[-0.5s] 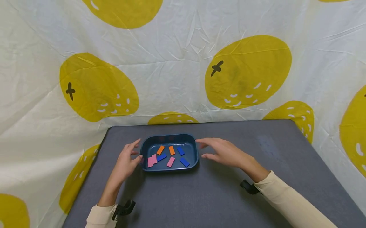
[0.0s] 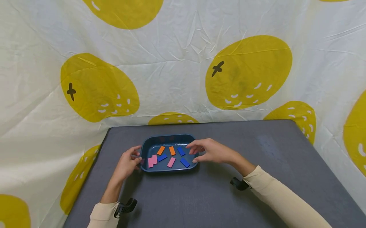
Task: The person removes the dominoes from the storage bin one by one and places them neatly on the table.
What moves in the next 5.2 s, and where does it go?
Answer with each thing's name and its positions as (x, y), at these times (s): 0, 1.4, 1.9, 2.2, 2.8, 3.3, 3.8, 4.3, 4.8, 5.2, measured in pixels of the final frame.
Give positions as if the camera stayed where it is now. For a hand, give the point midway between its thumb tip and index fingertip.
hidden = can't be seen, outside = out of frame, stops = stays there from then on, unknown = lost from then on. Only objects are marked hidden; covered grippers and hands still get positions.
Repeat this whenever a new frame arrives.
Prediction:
pink domino: (172, 163) (172, 163) (172, 163) (171, 163) (174, 166) (175, 166) (175, 165) (174, 165) (173, 160) (177, 155)
right hand: (193, 156) (178, 159) (177, 160) (176, 161) (179, 165) (178, 167) (179, 167) (178, 167) (176, 162) (180, 157)

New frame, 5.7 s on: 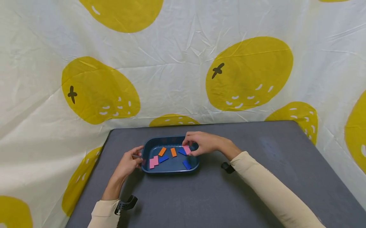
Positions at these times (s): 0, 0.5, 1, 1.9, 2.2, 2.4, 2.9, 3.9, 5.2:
pink domino: (187, 150) (197, 147) (207, 147) (210, 155) (210, 157) stops
right hand: (190, 152) (200, 148) (210, 148) (213, 155) (213, 157) (212, 158) (212, 158) (211, 152) (194, 148)

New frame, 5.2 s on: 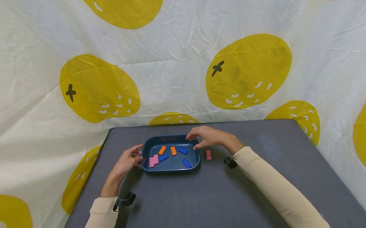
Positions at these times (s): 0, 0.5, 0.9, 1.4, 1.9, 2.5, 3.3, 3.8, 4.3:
right hand: (193, 146) (187, 146) (183, 147) (178, 148) (178, 151) (177, 155) stops

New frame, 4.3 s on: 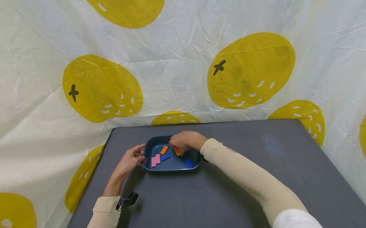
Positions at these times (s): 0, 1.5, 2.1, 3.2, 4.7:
orange domino: (177, 151) (203, 140) (213, 145) (219, 154) (218, 155)
right hand: (181, 153) (208, 142) (217, 147) (223, 156) (222, 155)

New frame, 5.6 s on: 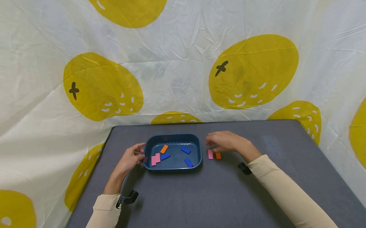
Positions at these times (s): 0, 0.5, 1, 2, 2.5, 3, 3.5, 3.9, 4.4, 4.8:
blue domino: (186, 150) (186, 150) (186, 150) (186, 151) (185, 151) (186, 153) (187, 153) (185, 153) (190, 150) (197, 146)
right hand: (214, 150) (206, 149) (200, 150) (189, 154) (189, 154) (188, 154) (189, 153) (186, 154) (193, 151) (200, 148)

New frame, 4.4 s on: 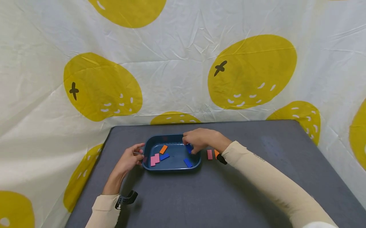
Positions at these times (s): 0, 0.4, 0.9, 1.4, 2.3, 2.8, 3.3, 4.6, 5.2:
blue domino: (189, 149) (196, 145) (208, 146) (219, 150) (224, 154) stops
right hand: (192, 150) (199, 147) (211, 148) (223, 152) (228, 156) (228, 156) (227, 156) (222, 145) (214, 144)

